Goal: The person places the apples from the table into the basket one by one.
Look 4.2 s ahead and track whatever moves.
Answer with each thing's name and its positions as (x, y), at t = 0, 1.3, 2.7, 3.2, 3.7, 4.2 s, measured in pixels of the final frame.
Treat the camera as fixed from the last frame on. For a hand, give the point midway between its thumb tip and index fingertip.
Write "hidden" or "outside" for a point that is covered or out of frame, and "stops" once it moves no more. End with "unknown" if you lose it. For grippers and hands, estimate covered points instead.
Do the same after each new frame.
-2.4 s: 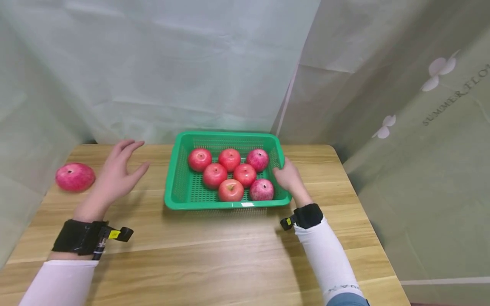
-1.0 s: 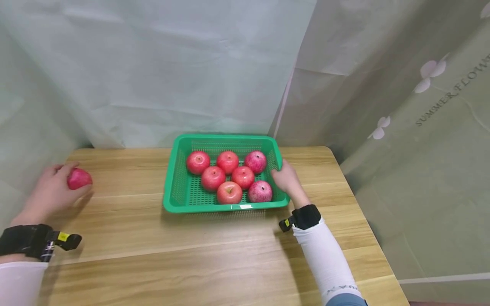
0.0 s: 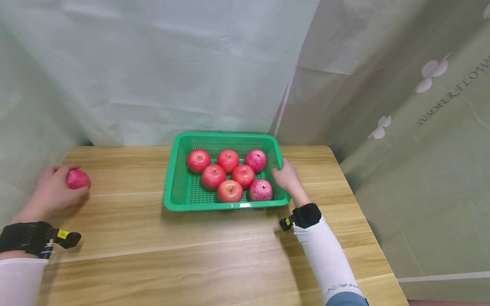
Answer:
pinkish-red apple: (76, 180) (100, 165) (196, 184) (197, 186) (199, 190) (200, 192)
left hand: (70, 179) (95, 163) (194, 186) (194, 188) (196, 194) (198, 197)

